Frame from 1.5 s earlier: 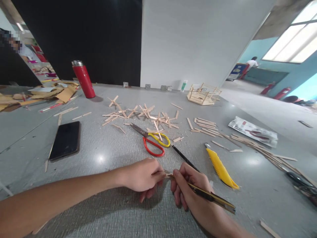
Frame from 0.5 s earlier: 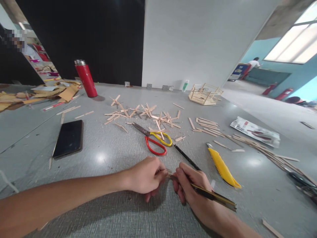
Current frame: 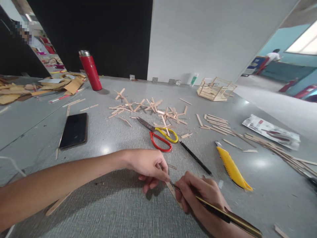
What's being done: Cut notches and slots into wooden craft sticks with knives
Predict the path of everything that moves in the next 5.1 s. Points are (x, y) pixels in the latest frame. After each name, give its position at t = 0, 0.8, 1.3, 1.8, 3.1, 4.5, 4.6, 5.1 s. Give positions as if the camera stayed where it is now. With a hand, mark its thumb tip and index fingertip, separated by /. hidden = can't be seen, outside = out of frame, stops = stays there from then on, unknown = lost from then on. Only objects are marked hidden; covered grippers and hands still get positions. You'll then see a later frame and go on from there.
wooden craft stick: (170, 187) (169, 183) (169, 183) (170, 184) (170, 185) (189, 180) (186, 181) (187, 179)
slim metal craft knife: (218, 212) (214, 207) (214, 202) (213, 201) (215, 211) (223, 173) (221, 171) (221, 167)
left hand: (176, 186)/(162, 185) (175, 182)/(163, 182) (173, 181)/(163, 182) (172, 179)/(164, 182) (176, 185)/(163, 181) (172, 181)/(184, 170) (169, 181)/(181, 170) (167, 183)/(183, 171)
right hand: (176, 182)/(180, 200) (174, 178)/(180, 200) (175, 176)/(180, 199) (175, 175)/(179, 198) (176, 185)/(186, 202) (186, 164)/(192, 163) (182, 166)/(188, 157) (199, 152)/(203, 156)

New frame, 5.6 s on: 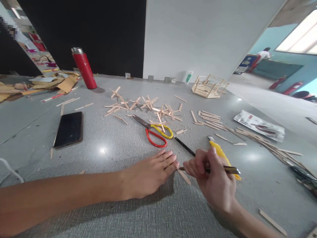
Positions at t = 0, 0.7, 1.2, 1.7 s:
wooden craft stick: (181, 173) (182, 173) (183, 175) (197, 163)
slim metal craft knife: (213, 169) (217, 171) (219, 172) (290, 188)
left hand: (164, 176)/(178, 165) (171, 177)/(177, 163) (168, 177)/(179, 164) (205, 183)/(183, 153)
right hand: (215, 144)/(204, 174) (211, 144)/(209, 171) (210, 145)/(210, 172) (275, 135)/(276, 183)

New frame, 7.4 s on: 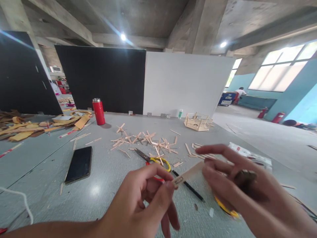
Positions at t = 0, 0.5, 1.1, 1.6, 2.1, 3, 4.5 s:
wooden craft stick: (184, 177) (173, 204) (172, 218) (173, 210) (171, 209) (172, 212) (173, 213)
slim metal craft knife: hidden (236, 178) (204, 195) (199, 197) (195, 197) (194, 197) (198, 200)
left hand: (184, 176)/(176, 191) (176, 200)/(170, 207) (170, 226)/(175, 208) (180, 232)/(176, 198) (182, 237)/(178, 203) outside/(181, 208) outside/(181, 210)

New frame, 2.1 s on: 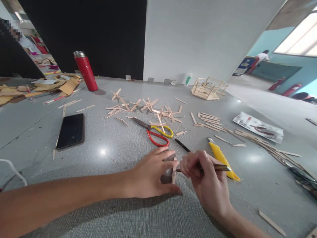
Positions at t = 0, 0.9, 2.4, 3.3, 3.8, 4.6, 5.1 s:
left hand: (184, 199)/(181, 169) (182, 205)/(185, 174) (182, 200)/(184, 176) (184, 201)/(184, 175) unknown
right hand: (197, 149)/(193, 171) (203, 147)/(195, 174) (214, 149)/(202, 173) (213, 148)/(201, 171) (208, 152)/(199, 175) (216, 153)/(202, 176) (215, 151)/(202, 175)

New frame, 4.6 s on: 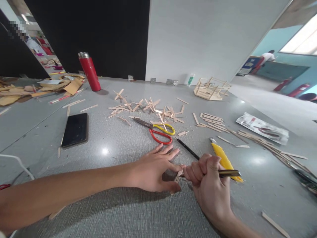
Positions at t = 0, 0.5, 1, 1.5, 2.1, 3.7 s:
wooden craft stick: (178, 177) (178, 177) (177, 177) (178, 178) (167, 177) (172, 174)
slim metal craft knife: (213, 174) (213, 173) (212, 178) (212, 172) (210, 165) (199, 146)
yellow utility knife: (225, 160) (225, 160) (225, 160) (225, 160) (225, 160) (206, 175)
left hand: (184, 196)/(187, 172) (183, 196)/(185, 175) (183, 197)/(184, 175) (188, 200)/(184, 171) (176, 175)/(171, 169) (170, 168)/(168, 168)
right hand: (218, 153)/(204, 176) (218, 151)/(205, 175) (212, 156)/(203, 180) (211, 150)/(204, 173) (200, 167)/(213, 175) (201, 176)/(191, 167)

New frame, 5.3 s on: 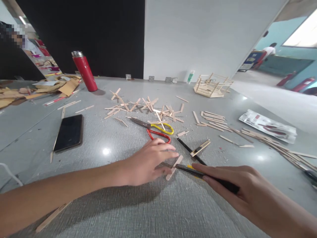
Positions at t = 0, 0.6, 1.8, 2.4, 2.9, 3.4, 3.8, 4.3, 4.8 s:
wooden craft stick: (174, 168) (171, 175) (171, 176) (171, 176) (171, 176) (171, 176) (171, 174) (176, 182) (175, 172)
yellow utility knife: (211, 177) (208, 182) (207, 184) (208, 184) (207, 185) (217, 176) (227, 168) (235, 173) (234, 177)
left hand: (176, 174)/(180, 159) (171, 195)/(182, 168) (174, 196)/(181, 168) (173, 196)/(181, 169) (173, 196)/(182, 168) (175, 198)/(181, 169) (182, 192)/(175, 162) (170, 182)/(178, 180) (175, 200)/(190, 179)
right hand: (202, 176)/(187, 168) (201, 182)/(183, 172) (201, 185)/(183, 173) (202, 184)/(183, 173) (203, 186)/(183, 176) unknown

